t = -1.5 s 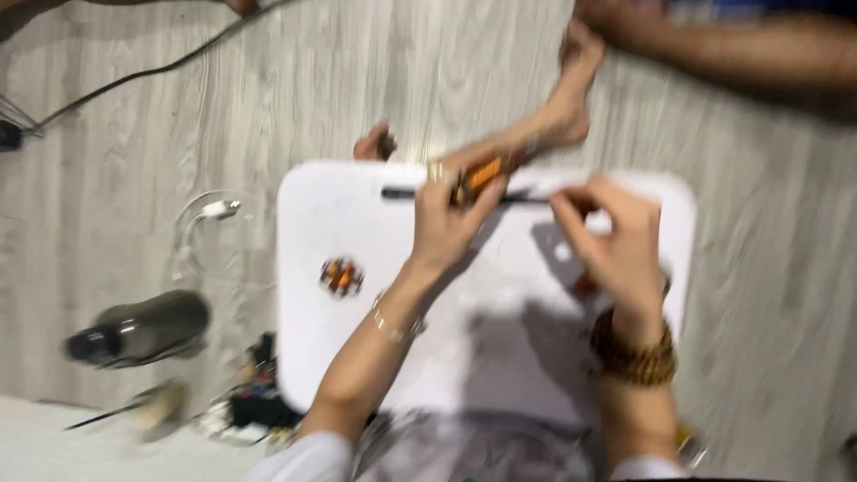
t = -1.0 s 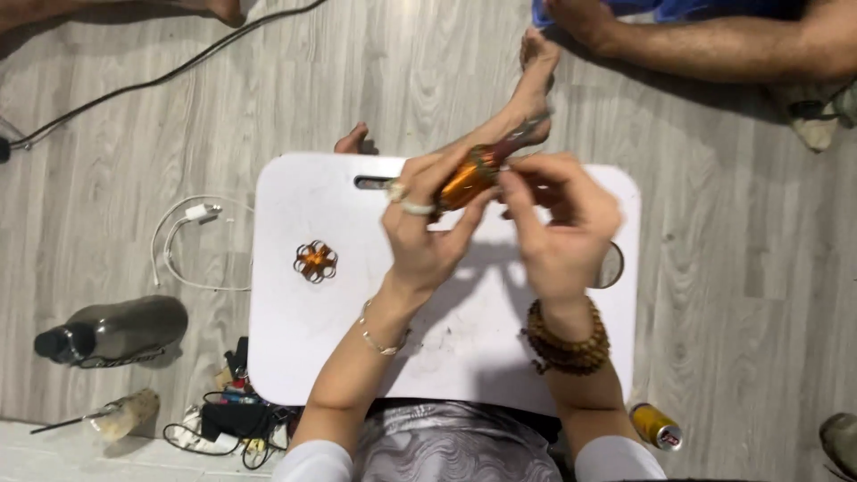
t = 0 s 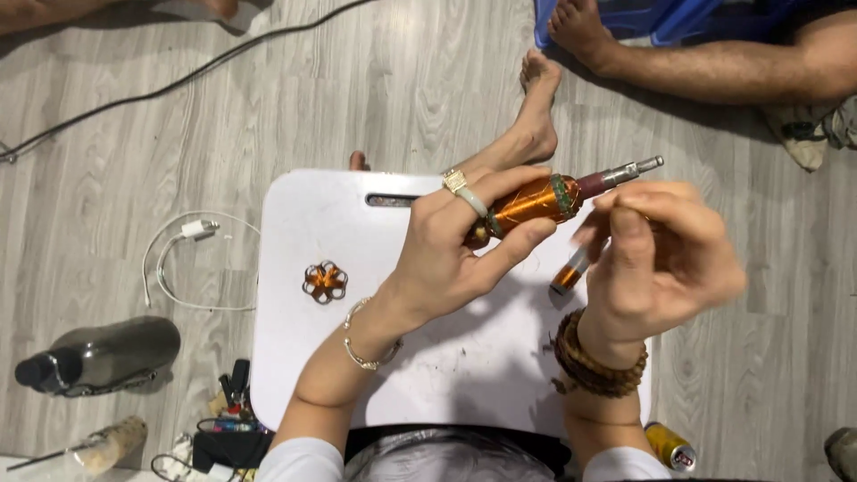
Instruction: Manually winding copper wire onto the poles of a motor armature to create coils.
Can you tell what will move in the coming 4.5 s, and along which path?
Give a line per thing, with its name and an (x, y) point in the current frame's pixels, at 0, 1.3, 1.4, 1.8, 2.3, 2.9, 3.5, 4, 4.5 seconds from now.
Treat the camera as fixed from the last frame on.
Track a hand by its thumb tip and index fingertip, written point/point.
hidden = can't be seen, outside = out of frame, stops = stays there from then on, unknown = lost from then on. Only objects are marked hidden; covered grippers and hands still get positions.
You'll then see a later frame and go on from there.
copper-wound motor armature: (546, 199) (535, 217) (533, 214) (534, 216) (535, 210) (526, 213) (532, 214) (543, 204) (553, 199)
left hand: (549, 232)/(550, 174) (486, 222)/(542, 187) (489, 221)/(543, 187) (485, 219)/(543, 187) (489, 212)/(541, 186) (470, 202)/(538, 189) (540, 247)/(547, 177) (556, 236)/(534, 167) (559, 228)/(543, 172)
right hand: (629, 211)/(635, 202) (624, 184)/(630, 181) (626, 187)/(631, 183) (631, 182)/(640, 179) (631, 180)/(639, 178) (636, 189)/(642, 181) (640, 184)/(650, 183) (590, 229)/(598, 205) (580, 232)/(592, 219)

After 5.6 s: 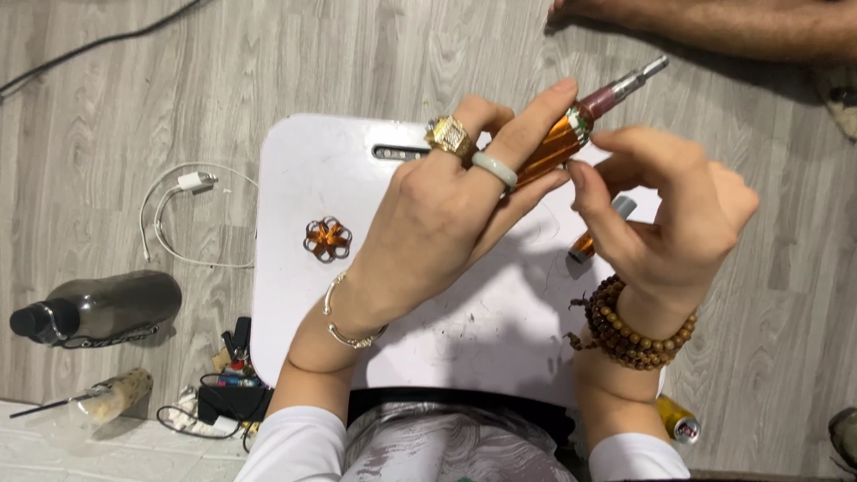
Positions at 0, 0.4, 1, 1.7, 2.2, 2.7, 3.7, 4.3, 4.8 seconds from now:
copper-wound motor armature: (560, 138) (554, 145) (545, 138) (526, 154) (578, 143) (598, 150) (597, 135) (590, 156) (581, 163)
left hand: (558, 176)/(566, 91) (553, 181)/(559, 99) (545, 171)/(547, 92) (531, 197)/(539, 110) (580, 185)/(580, 98) (596, 189)/(607, 107) (588, 171)/(597, 94) (585, 183)/(606, 110) (573, 200)/(595, 116)
right hand: (573, 156)/(610, 135) (565, 162)/(596, 149) (560, 164)/(571, 157) (736, 160)/(733, 145) (654, 178)/(678, 148) (677, 174)/(730, 169) (635, 181)/(664, 176) (625, 187)/(650, 176) (615, 192)/(638, 176)

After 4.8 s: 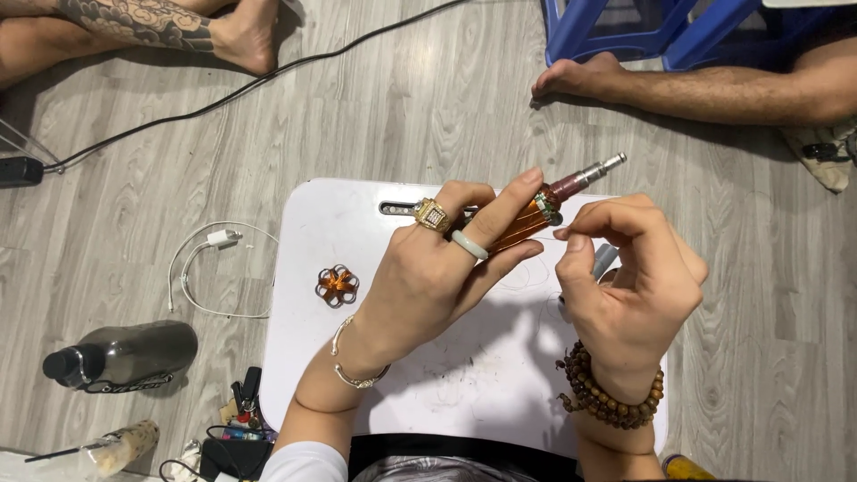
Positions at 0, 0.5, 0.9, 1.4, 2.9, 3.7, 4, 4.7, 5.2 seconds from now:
copper-wound motor armature: (533, 214) (533, 216) (534, 216) (532, 214) (534, 226) (533, 232) (529, 224) stops
left hand: (535, 245)/(533, 178) (533, 250)/(533, 180) (534, 252)/(535, 182) (533, 252)/(533, 179) (533, 263)/(539, 193) (530, 265)/(537, 197) (527, 259)/(533, 193) (527, 253)/(528, 187) (533, 253)/(531, 188)
right hand: (567, 237)/(580, 223) (573, 242)/(580, 224) (571, 239)/(579, 223) (569, 239)/(584, 221) (569, 257)/(587, 241) (555, 254)/(567, 244) (555, 251)/(572, 226) (553, 235)/(566, 223) (565, 234)/(575, 221)

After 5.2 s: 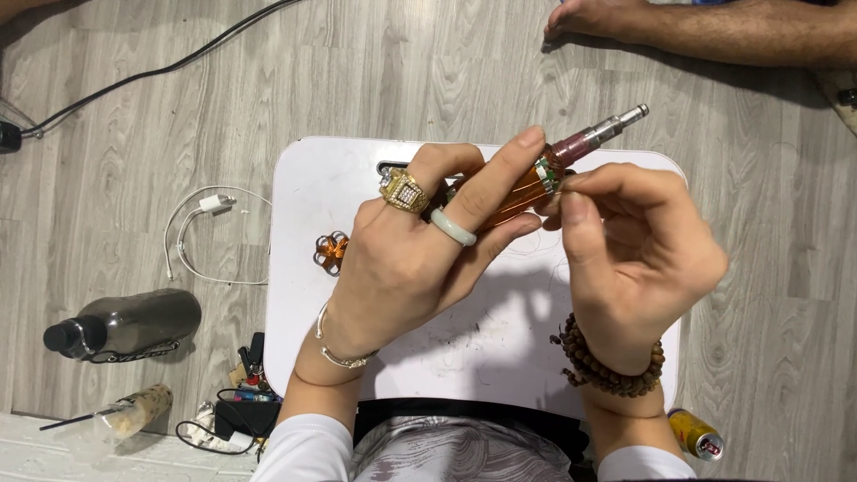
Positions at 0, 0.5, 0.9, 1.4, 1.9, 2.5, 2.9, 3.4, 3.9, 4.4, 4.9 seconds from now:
copper-wound motor armature: (533, 182) (537, 181) (537, 184) (541, 188) (537, 181) (535, 191) (536, 193) (535, 192) (537, 199) (536, 217) (529, 206)
left hand: (535, 219)/(533, 143) (535, 215)/(534, 144) (538, 213)/(531, 141) (537, 214)/(537, 146) (539, 216)/(528, 148) (541, 228)/(524, 152) (540, 234)/(528, 154) (538, 230)/(528, 152) (542, 251)/(527, 154) (541, 301)/(534, 169) (538, 284)/(521, 159)
right hand: (572, 196)/(585, 180) (565, 207)/(589, 182) (574, 209)/(597, 195) (570, 221)/(589, 201) (566, 218)/(606, 191) (562, 233)/(585, 218) (558, 229)/(583, 215) (554, 224)/(573, 212) (569, 213)/(587, 211) (572, 230)/(591, 232) (574, 219)/(592, 216)

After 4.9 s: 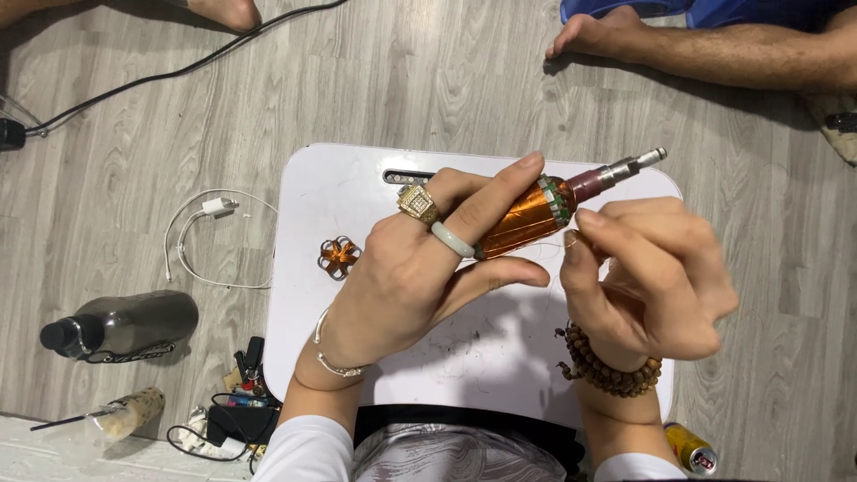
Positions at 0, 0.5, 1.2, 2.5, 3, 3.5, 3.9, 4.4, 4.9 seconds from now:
copper-wound motor armature: (538, 210) (560, 198) (555, 199) (569, 199) (571, 194) (577, 191) (578, 203) stops
left hand: (545, 285)/(533, 165) (559, 234)/(551, 163) (556, 241)/(549, 162) (563, 259)/(569, 175) (563, 255)/(572, 160) (564, 254)/(576, 163) (564, 256)/(583, 181) (563, 258)/(578, 174) (573, 246)/(583, 175)
right hand: (578, 225)/(597, 222) (591, 225)/(609, 208) (583, 229)/(604, 218) (595, 241)/(632, 199) (590, 226)/(656, 185) (602, 232)/(659, 176) (606, 235)/(641, 221) (603, 232)/(631, 220) (611, 228)/(632, 217)

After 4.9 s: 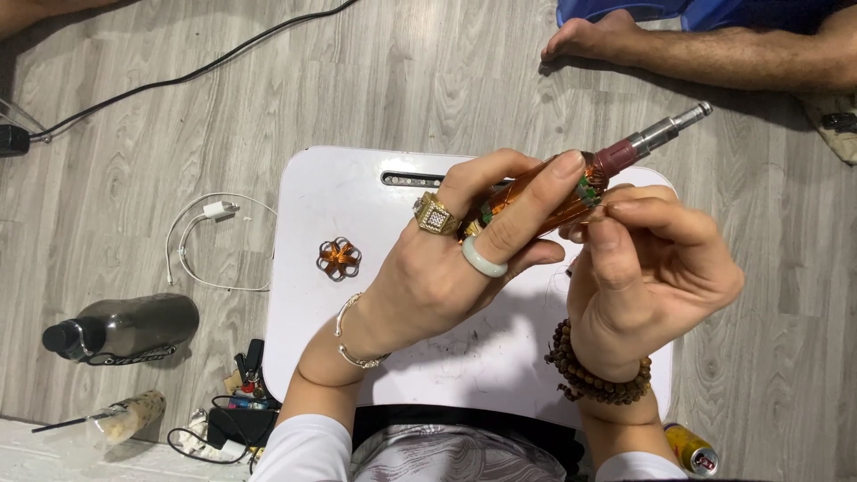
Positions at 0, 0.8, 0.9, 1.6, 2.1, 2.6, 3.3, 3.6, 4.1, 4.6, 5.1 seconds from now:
copper-wound motor armature: (576, 198) (575, 202) (573, 201) (579, 203) (590, 214) (594, 194) (572, 179) (573, 184) (580, 193) (569, 205) (569, 205)
left hand: (569, 245)/(574, 173) (567, 258)/(574, 178) (565, 257)/(573, 179) (572, 253)/(574, 179) (582, 263)/(582, 182) (567, 260)/(575, 147) (495, 260)/(500, 170) (516, 242)/(514, 184) (523, 218)/(519, 192) (518, 226)/(502, 212) (516, 219)/(504, 214)
right hand: (605, 227)/(625, 215) (610, 211)/(621, 212) (609, 211)/(618, 214) (609, 237)/(623, 225) (637, 234)/(656, 234) (621, 226)/(624, 157) (579, 215)/(603, 145) (563, 211)/(610, 144) (537, 216)/(597, 155) (535, 228)/(593, 161) (536, 227)/(591, 161)

